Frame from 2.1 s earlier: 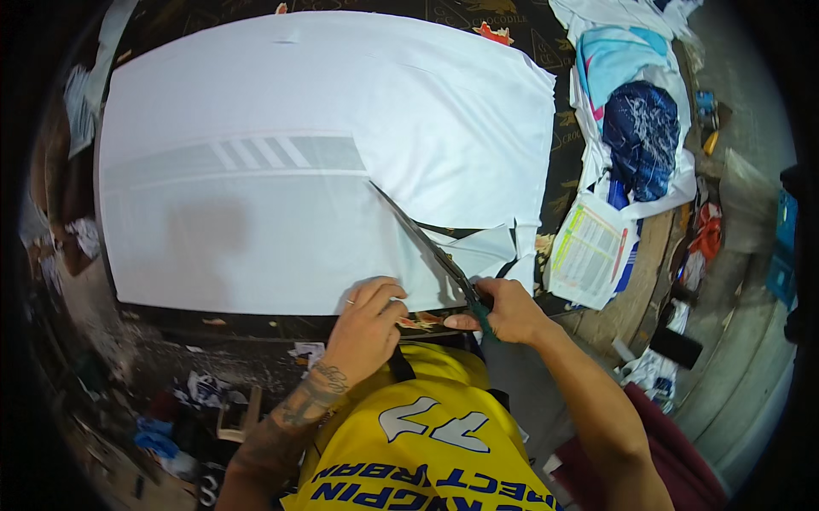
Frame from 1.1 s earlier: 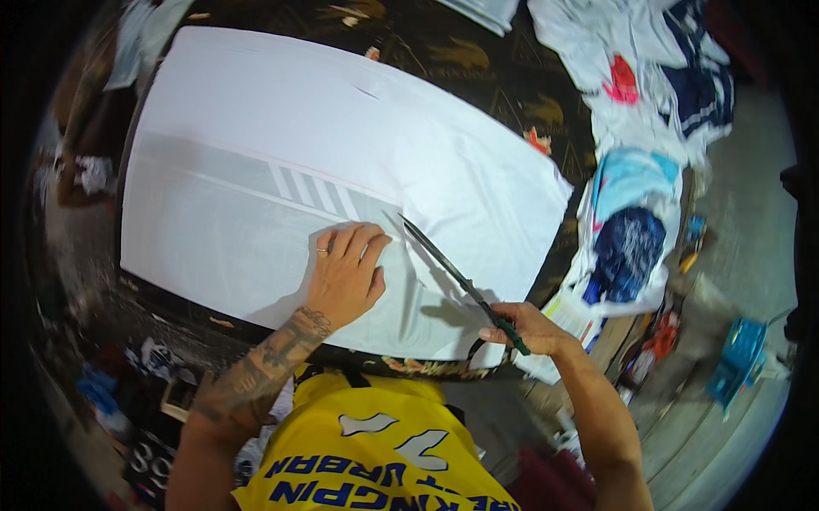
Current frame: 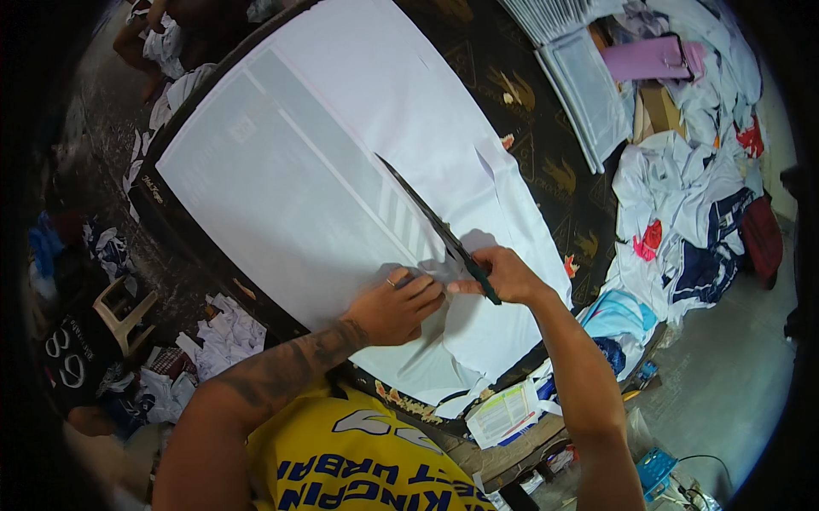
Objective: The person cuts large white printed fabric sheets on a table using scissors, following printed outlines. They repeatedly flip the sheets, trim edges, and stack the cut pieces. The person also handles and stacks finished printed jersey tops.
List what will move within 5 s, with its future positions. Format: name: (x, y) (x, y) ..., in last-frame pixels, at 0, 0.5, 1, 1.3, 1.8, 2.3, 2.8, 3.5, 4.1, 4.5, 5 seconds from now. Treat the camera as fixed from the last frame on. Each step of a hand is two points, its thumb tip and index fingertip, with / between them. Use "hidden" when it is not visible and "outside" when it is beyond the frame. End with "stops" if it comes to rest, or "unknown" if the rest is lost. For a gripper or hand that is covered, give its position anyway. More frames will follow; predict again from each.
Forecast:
large green-handled scissors: (448, 236) (412, 187) (369, 135) (347, 109) (436, 393) (371, 419) (329, 397) (350, 369) (360, 370) (385, 367) (412, 391)
white jersey panel with faint stripes: (301, 217) (301, 217) (301, 217) (301, 217) (301, 217) (372, 263) (380, 276) (409, 332) stops
large white fabric offcut: (429, 141) (429, 141) (429, 141) (429, 141) (496, 251) outside hidden hidden hidden hidden hidden
left hand: (418, 323)/(437, 300) (425, 328)/(440, 304) (424, 329)/(440, 310) (422, 323)/(438, 307) (468, 242)/(482, 173) (470, 384)/(484, 382) (409, 365)/(419, 364) (384, 352)/(402, 355) (379, 349)/(401, 353) (375, 347)/(396, 351) (393, 360)/(407, 357)
right hand: (449, 291)/(483, 290) (410, 241)/(450, 242) (363, 191)/(422, 187) (330, 157)/(387, 156) (399, 411)/(397, 418) (340, 428)/(328, 436) (291, 402)/(287, 406) (322, 371)/(315, 359) (343, 366)/(320, 358) (373, 361)/(337, 354) (396, 388)/(370, 387)

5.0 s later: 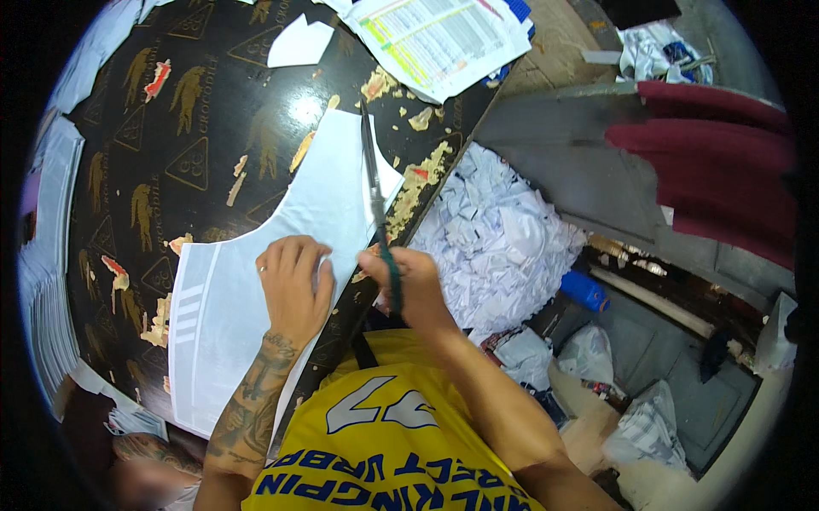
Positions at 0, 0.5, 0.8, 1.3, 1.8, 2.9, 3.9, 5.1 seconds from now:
large green-handled scissors: (379, 217) (437, 95) (277, 53) (531, 124) (491, 141) (456, 161) (431, 175) (368, 193)
white jersey panel with faint stripes: (262, 287) (251, 313) (255, 287) (240, 332) (246, 333) (257, 325) (264, 307) (252, 321)
small white fabric scrap: (299, 43) (299, 43) (292, 49) (562, 158) hidden hidden hidden hidden
left hand: (327, 263)/(323, 243) (311, 281)/(263, 268) (239, 375)/(226, 406) (376, 200)/(363, 193) (360, 191)/(352, 189) (328, 348)/(320, 365) (402, 237)/(386, 224) (407, 230)/(387, 220)
right hand: (360, 260)/(372, 283) (453, 147)/(487, 155) (317, 68)/(318, 46) (565, 153)/(571, 132) (542, 165)/(533, 150) (513, 176)/(504, 158) (486, 200)/(499, 168) (428, 218)/(443, 186)

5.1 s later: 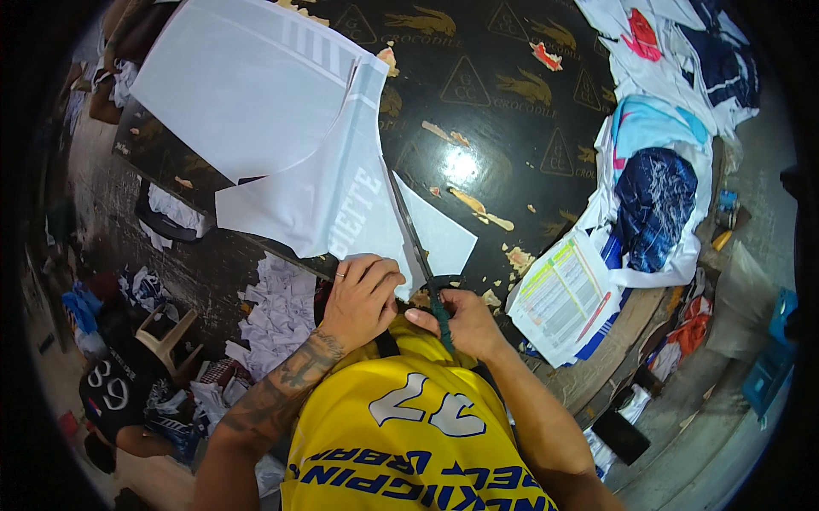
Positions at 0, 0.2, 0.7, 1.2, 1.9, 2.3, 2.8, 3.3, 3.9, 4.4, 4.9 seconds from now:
large green-handled scissors: (420, 255) (416, 256) (515, 277) (477, 259) (424, 281) (401, 225) (392, 223) (370, 191) (360, 151) (494, 236) (581, 296)
white jersey panel with faint stripes: (292, 134) (289, 136) (287, 133) (287, 133) (265, 107) (263, 103) (272, 101) (267, 101) (263, 93) (275, 98) (286, 120)
curved white and navy fabric trimming: hidden hidden hidden hidden hidden hidden hidden hidden (381, 165) (474, 126) hidden
left hand: (390, 298)/(401, 280) (388, 299)/(397, 281) (418, 278)/(430, 236) (413, 281)/(429, 243) (315, 199)/(306, 190) (368, 218)/(372, 200) (343, 197)/(352, 178) (328, 200)/(347, 182) (313, 197)/(342, 186) (365, 150)/(382, 117) (439, 369)/(454, 353)
right hand: (407, 317)/(431, 323) (398, 315)/(420, 323) (528, 328)/(545, 321) (481, 306)/(494, 297) (430, 344)/(441, 331) (393, 294)/(417, 299) (371, 289)/(396, 299) (339, 265)/(366, 284) (321, 221)/(349, 249) (449, 299)/(461, 327) (548, 312)/(565, 312)

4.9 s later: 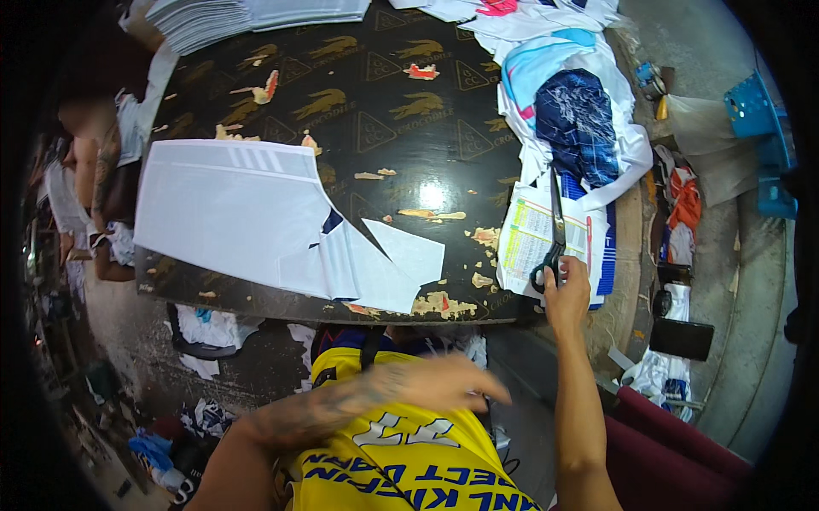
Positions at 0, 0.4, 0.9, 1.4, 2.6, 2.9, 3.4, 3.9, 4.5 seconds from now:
white jersey panel with faint stripes: (262, 220) (247, 219) (199, 216) (219, 217) (216, 231) (197, 245) (206, 231) outside outside
left hand: (467, 359)/(476, 342) (349, 262)/(336, 249) (308, 263)/(322, 236) (229, 249)/(215, 258) (272, 316)/(259, 311) (219, 317)/(217, 317) (206, 269)/(195, 269) outside (177, 1)/outside
right hand: (545, 269)/(561, 261) (390, 220)/(393, 209) (295, 219)/(298, 194) (246, 166)/(249, 141) (320, 199)/(340, 207) (286, 193)/(291, 192) (248, 179)/(251, 168) outside (367, 49)/(380, 52)

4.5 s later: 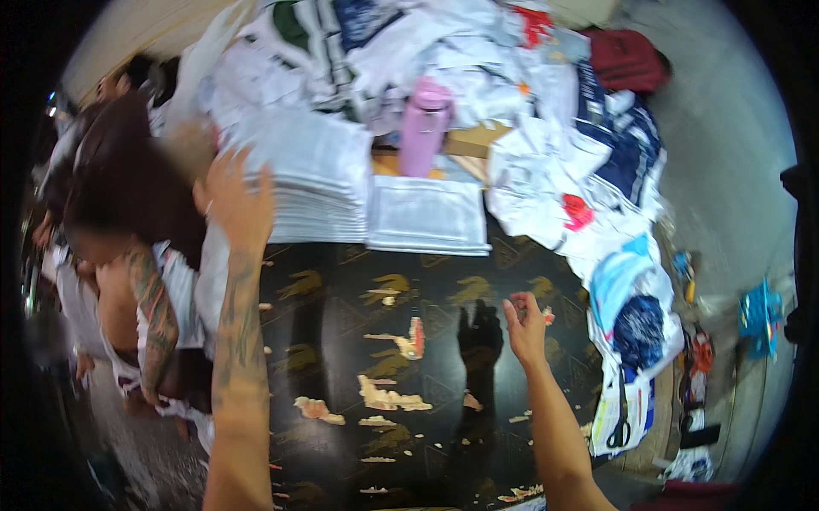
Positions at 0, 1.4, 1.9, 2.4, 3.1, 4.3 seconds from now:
large green-handled scissors: (623, 411) (623, 411) (623, 411) (623, 411) (623, 411) (620, 445)
fabric sheet with navy PHANTOM jersey print: (550, 211) (576, 394) outside (397, 455) (403, 416) (457, 386)
left hand: (268, 175)/(251, 157) (531, 406)/(529, 359) (362, 484)/(352, 463) outside (292, 387)/(256, 356) (493, 507)/(491, 504)
right hand: (504, 299)/(509, 297) (619, 396)/(605, 405) (618, 410)/(616, 397) (552, 463)/(540, 429) (471, 473)/(494, 436) (608, 467)/(609, 465)

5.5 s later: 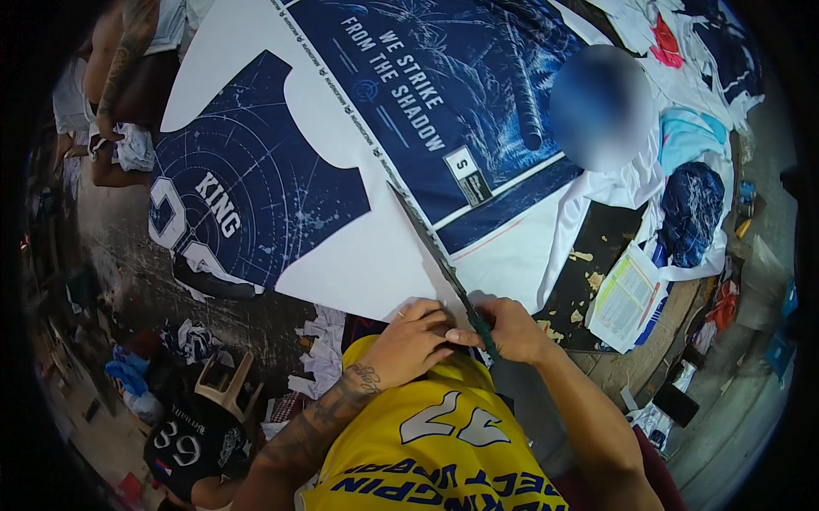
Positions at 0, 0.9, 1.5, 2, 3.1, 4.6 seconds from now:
large green-handled scissors: (448, 271) (344, 114) outside (598, 264) (676, 396) hidden
fabric sheet with navy PHANTOM jersey print: (448, 109) (459, 107) (441, 55) (464, 85) (464, 85) hidden
fabric piece with navy KING 20 print: (243, 198) (262, 207) (225, 159) (252, 194) (251, 312) (417, 136)
left hand: (450, 353)/(452, 335) (459, 335)/(456, 342) (271, 86)/(257, 87) (306, 107)/(283, 82) (156, 333)/(168, 284) outside
right hand: (441, 332)/(470, 324) (333, 180)/(385, 199) (258, 52)/(307, 76) (549, 265)/(566, 280) (397, 352)/(407, 271) (579, 99)/(601, 77)

